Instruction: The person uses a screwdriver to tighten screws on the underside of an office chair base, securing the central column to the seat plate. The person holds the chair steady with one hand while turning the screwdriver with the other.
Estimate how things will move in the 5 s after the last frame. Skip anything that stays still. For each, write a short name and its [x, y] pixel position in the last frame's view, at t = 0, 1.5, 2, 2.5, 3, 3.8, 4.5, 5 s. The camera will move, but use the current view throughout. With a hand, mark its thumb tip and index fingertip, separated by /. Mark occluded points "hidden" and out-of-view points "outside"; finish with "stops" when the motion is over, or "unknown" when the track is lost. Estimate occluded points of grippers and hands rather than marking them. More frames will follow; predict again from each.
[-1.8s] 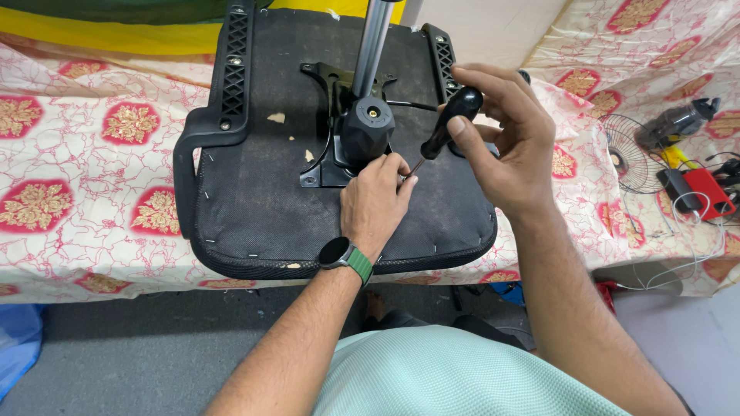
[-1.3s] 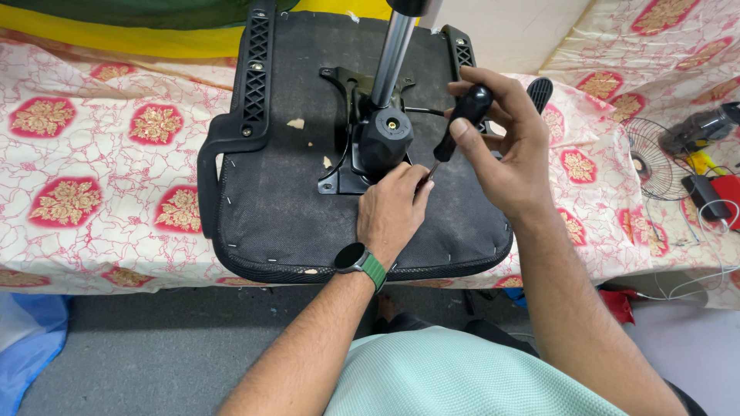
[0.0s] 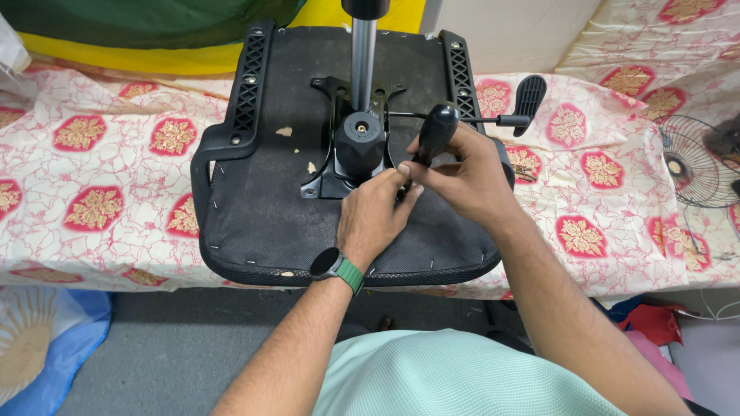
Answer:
black-handled screwdriver: [428, 147] [420, 125] [403, 138] [442, 134] [439, 140] [432, 134] [431, 137] [418, 131]
right hand: [407, 168]/[416, 149] [412, 173]/[409, 157] [404, 176]/[407, 166] [414, 175]/[425, 170] [415, 176]/[419, 167] [408, 173]/[421, 170] [409, 174]/[430, 176] [411, 174]/[416, 169]

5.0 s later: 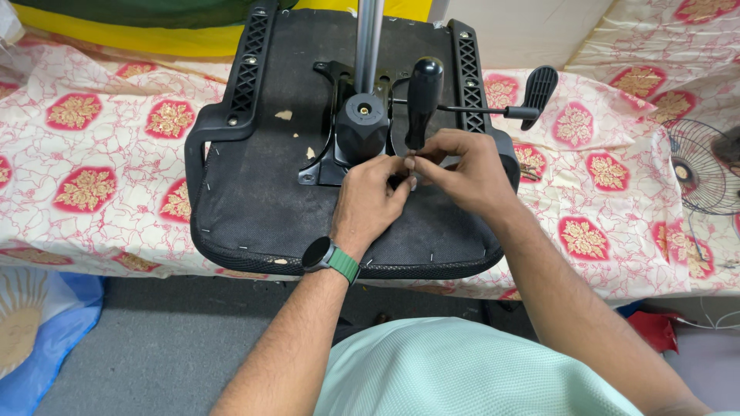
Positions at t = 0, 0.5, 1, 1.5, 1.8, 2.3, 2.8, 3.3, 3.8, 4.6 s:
black-handled screwdriver: [420, 118] [435, 118] [439, 119] [435, 117] [447, 119] [433, 118] [428, 125] [418, 120] [425, 121] [436, 134]
left hand: [414, 179]/[409, 166] [411, 179]/[411, 164] [412, 179]/[412, 163] [399, 180]/[408, 163] [396, 180]/[410, 161] [416, 180]/[407, 167] stops

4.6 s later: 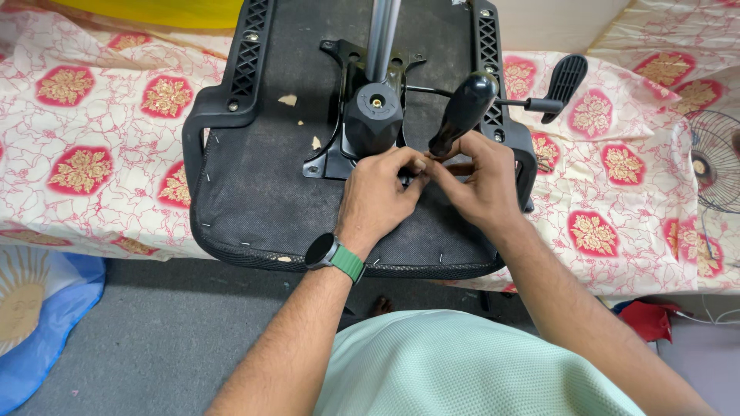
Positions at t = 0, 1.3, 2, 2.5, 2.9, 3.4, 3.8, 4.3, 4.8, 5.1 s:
black-handled screwdriver: [452, 128] [462, 130] [454, 131] [454, 127] [450, 129] [453, 133] [450, 131] [463, 122] [498, 120] [527, 131]
left hand: [427, 179]/[425, 164] [405, 137]/[327, 108] [407, 142]/[351, 103] [408, 143]/[350, 102] [408, 143]/[352, 103] [408, 141]/[351, 100] [407, 140]/[349, 99] stops
right hand: [429, 160]/[439, 154] [473, 138]/[492, 70] [467, 120]/[465, 58] [462, 110]/[456, 62] [460, 109]/[446, 59] [459, 115]/[450, 73] [457, 126]/[438, 57] [463, 113]/[477, 73] [508, 100]/[526, 65] [578, 118]/[570, 125]

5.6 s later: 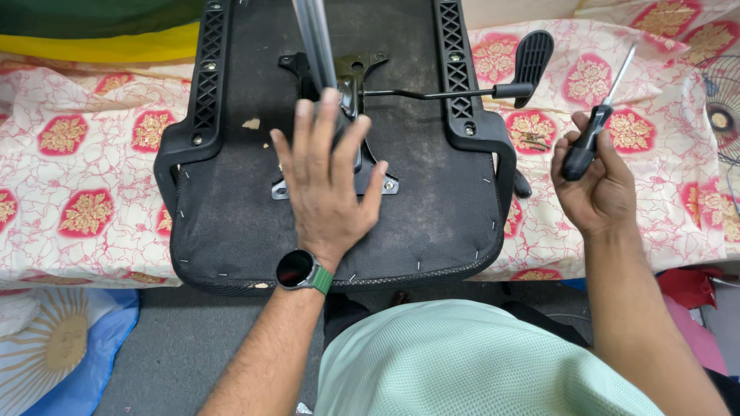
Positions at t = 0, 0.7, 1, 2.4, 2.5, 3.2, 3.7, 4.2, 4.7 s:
black-handled screwdriver: [598, 118] [541, 140] [542, 140] [418, 112] [383, 118] [242, 162] [248, 157] stops
small silver screw: hidden hidden hidden [366, 145] [338, 160] [244, 190] [243, 184] [254, 180] [251, 178]
left hand: [384, 163]/[361, 119] [450, 194]/[439, 156] [448, 192]/[439, 153] [261, 190]/[252, 172] [252, 192]/[235, 172] [256, 196]/[253, 174] [254, 193]/[251, 173] [256, 193]/[252, 171] [255, 191]/[245, 169]
right hand: [608, 135]/[578, 123] [534, 155]/[546, 149] [535, 155]/[546, 147] [375, 152]/[380, 143] [348, 166]/[350, 156] [252, 194]/[253, 173] [255, 189]/[251, 169] [263, 187]/[255, 166] [263, 186]/[255, 169]

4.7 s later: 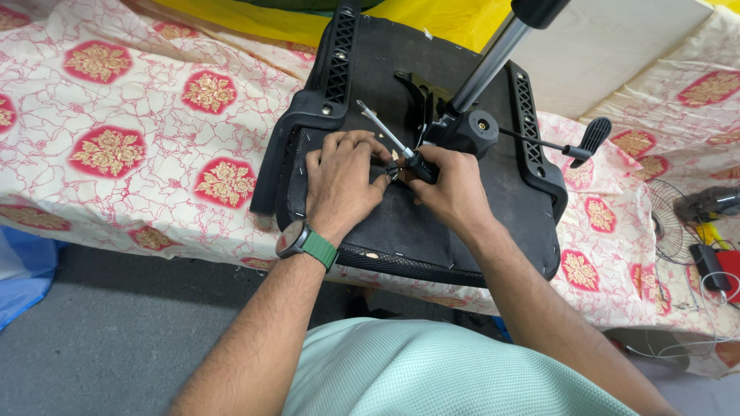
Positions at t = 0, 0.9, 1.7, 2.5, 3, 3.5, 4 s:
black-handled screwdriver: [404, 149] [453, 107] [462, 108] [455, 106] [453, 103] [448, 103] [447, 98]
right hand: [408, 179]/[404, 163] [464, 165]/[465, 106] [464, 97]/[504, 32] [456, 95]/[496, 22] [452, 93]/[491, 21] [454, 101]/[484, 12] [449, 84]/[462, 11]

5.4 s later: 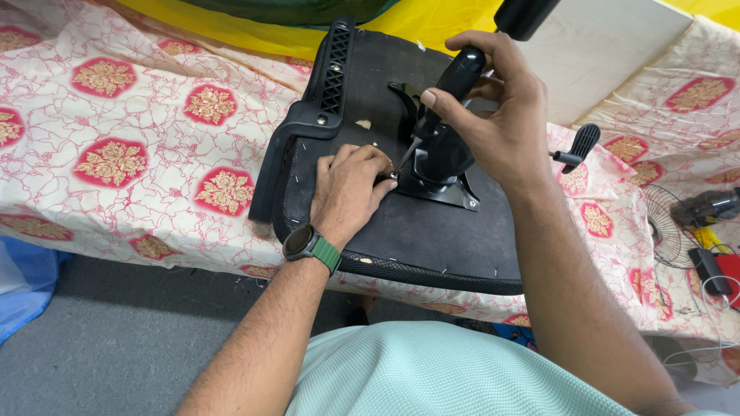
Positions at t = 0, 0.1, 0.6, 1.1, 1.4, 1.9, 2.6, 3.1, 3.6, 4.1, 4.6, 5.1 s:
black-handled screwdriver: [437, 107] [436, 105] [474, 118] [539, 159] [573, 201] [571, 204] [531, 167] [462, 199] [418, 189] [436, 160] [478, 125] [444, 131]
right hand: [429, 93]/[451, 42] [430, 94]/[455, 32] [498, 91]/[528, 61] [604, 145]/[590, 152] [621, 194]/[609, 211] [609, 199]/[599, 214] [580, 171]/[564, 170] [506, 209]/[462, 188] [424, 208]/[401, 193] [451, 193]/[433, 149] [486, 119]/[526, 78] [443, 124]/[477, 75]

